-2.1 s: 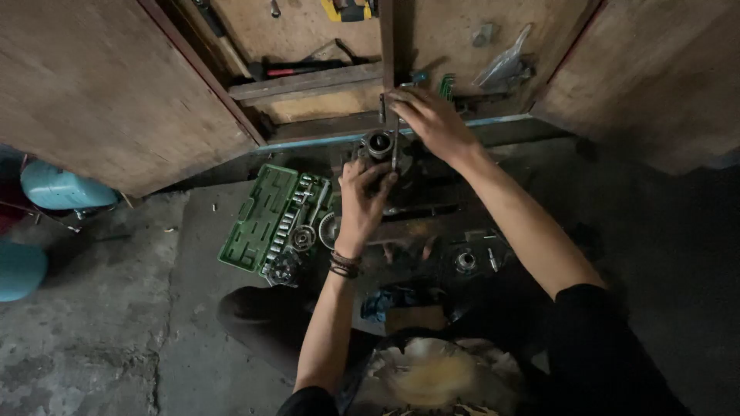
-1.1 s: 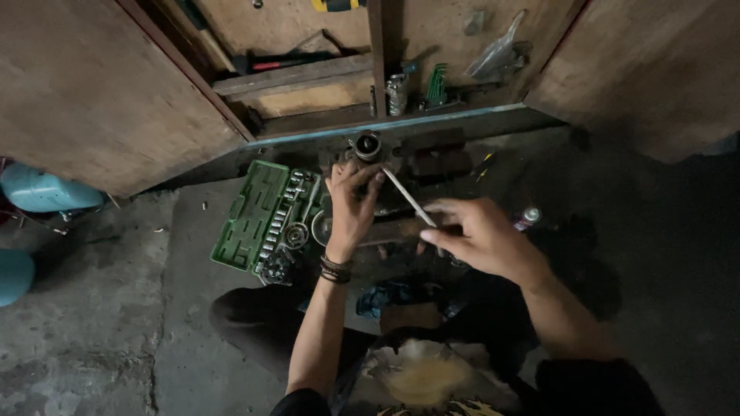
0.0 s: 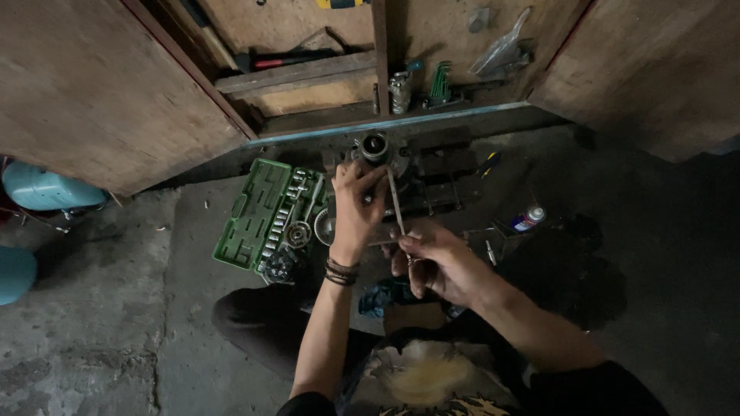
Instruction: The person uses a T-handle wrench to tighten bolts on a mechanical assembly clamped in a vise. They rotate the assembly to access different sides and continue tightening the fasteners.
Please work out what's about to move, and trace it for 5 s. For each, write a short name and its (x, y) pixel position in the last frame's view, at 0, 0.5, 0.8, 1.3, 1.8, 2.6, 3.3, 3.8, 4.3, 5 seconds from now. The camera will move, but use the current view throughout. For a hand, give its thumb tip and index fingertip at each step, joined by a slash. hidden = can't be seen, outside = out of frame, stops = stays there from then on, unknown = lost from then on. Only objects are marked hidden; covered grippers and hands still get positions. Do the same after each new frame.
long silver metal wrench: (399, 216) (401, 216) (403, 218) (402, 222) (406, 208) (421, 182) (391, 138) (391, 138) (391, 132) (422, 194)
right hand: (407, 241)/(398, 236) (408, 244)/(401, 239) (412, 237)/(398, 229) (413, 247)/(400, 240) (402, 213)/(387, 211) (430, 193)/(439, 205) (391, 118)/(383, 114) (389, 115)/(382, 113) (399, 113)/(386, 106) (427, 207)/(425, 204)

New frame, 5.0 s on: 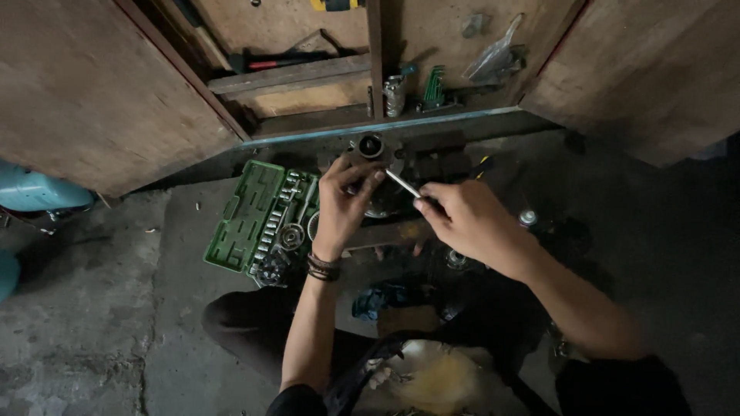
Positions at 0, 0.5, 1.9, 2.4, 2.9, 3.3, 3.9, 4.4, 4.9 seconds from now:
long silver metal wrench: (419, 195) (420, 197) (385, 132) (423, 159) (427, 201) (427, 201) (389, 132) (389, 130) (409, 136)
right hand: (424, 208)/(422, 206) (423, 203)/(419, 204) (392, 113)/(380, 112) (440, 163)/(440, 155) (436, 216)/(437, 204) (436, 220)/(437, 207) (396, 113)/(387, 108) (394, 109)/(379, 106) (420, 123)/(420, 114)

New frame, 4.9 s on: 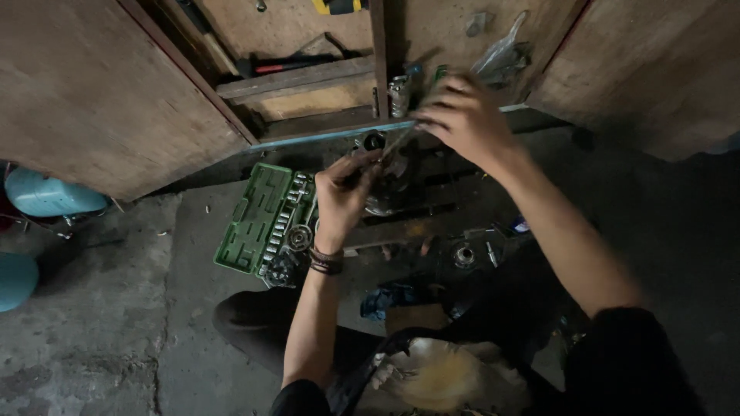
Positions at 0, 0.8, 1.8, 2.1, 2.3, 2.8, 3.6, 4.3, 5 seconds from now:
long silver metal wrench: (407, 134) (424, 200) (399, 217) (393, 215) (402, 214) (421, 139) (386, 122) (426, 199) (405, 218)
right hand: (419, 122)/(419, 112) (431, 218)/(433, 205) (397, 249)/(389, 223) (388, 239)/(382, 233) (401, 236)/(402, 238) (437, 123)/(437, 107) (394, 102)/(377, 97) (442, 226)/(441, 213) (412, 266)/(399, 231)

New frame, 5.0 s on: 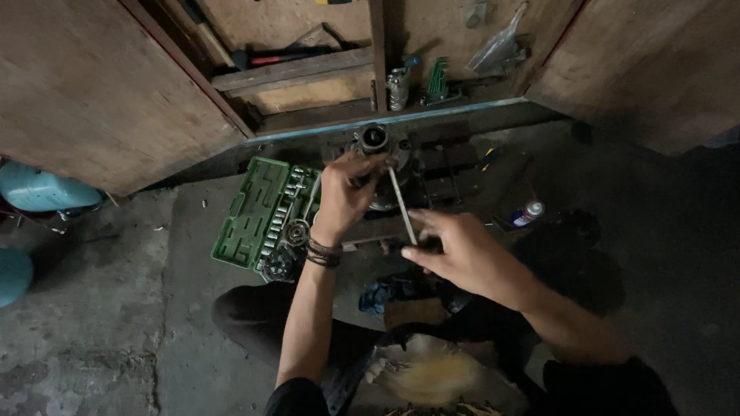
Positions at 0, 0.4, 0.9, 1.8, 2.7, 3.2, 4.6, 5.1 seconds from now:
long silver metal wrench: (404, 213) (401, 215) (392, 217) (392, 123) (421, 138) (422, 201) (392, 218) (434, 185)
left hand: (380, 176)/(387, 159) (374, 175)/(385, 159) (376, 173)/(386, 157) (384, 168)/(376, 149) (374, 163)/(373, 141) (381, 166)/(388, 154) stops
right hand: (410, 261)/(397, 225) (411, 261)/(392, 225) (389, 254)/(398, 247) (413, 99)/(401, 91) (446, 138)/(449, 125) (440, 231)/(430, 214) (388, 262)/(385, 222) (453, 209)/(452, 203)

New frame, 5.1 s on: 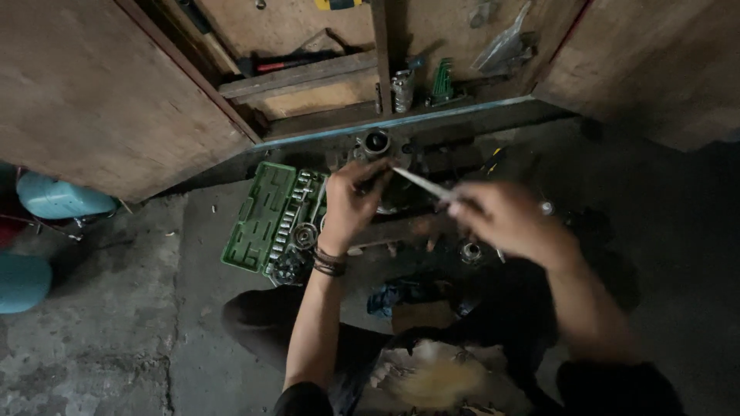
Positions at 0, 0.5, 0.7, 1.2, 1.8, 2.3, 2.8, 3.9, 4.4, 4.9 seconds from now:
long silver metal wrench: (435, 190) (401, 127) (391, 125) (395, 125) (433, 190) (406, 219) (426, 203) (391, 126) (387, 122) (437, 176)
right hand: (454, 213)/(454, 207) (420, 108)/(409, 104) (403, 106)/(386, 99) (409, 105)/(389, 91) (450, 209)/(445, 204) (414, 254)/(404, 238) (439, 230)/(441, 241) (405, 102)/(387, 95) (402, 104)/(383, 90) (462, 186)/(464, 171)

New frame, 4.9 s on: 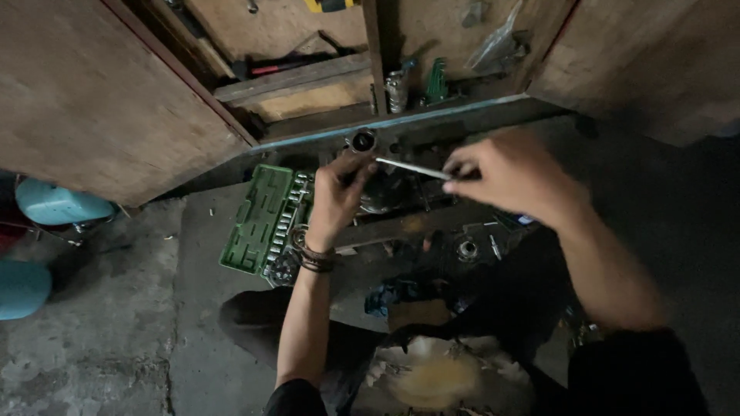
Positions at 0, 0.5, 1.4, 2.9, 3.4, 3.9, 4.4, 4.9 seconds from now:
long silver metal wrench: (425, 171) (401, 205) (408, 204) (420, 144) (430, 182) (421, 187) (411, 202) (423, 158)
left hand: (376, 167)/(379, 162) (374, 167)/(376, 156) (377, 172)/(378, 158) (372, 166)/(370, 157) (384, 181)/(380, 162) (377, 171)/(378, 151) (369, 178)/(378, 153) (372, 176)/(377, 153)
right hand: (450, 181)/(452, 166) (407, 234)/(398, 223) (412, 249)/(412, 228) (448, 149)/(450, 135) (460, 205)/(457, 199) (443, 213)/(443, 211) (422, 226)/(422, 223) (454, 168)/(454, 156)

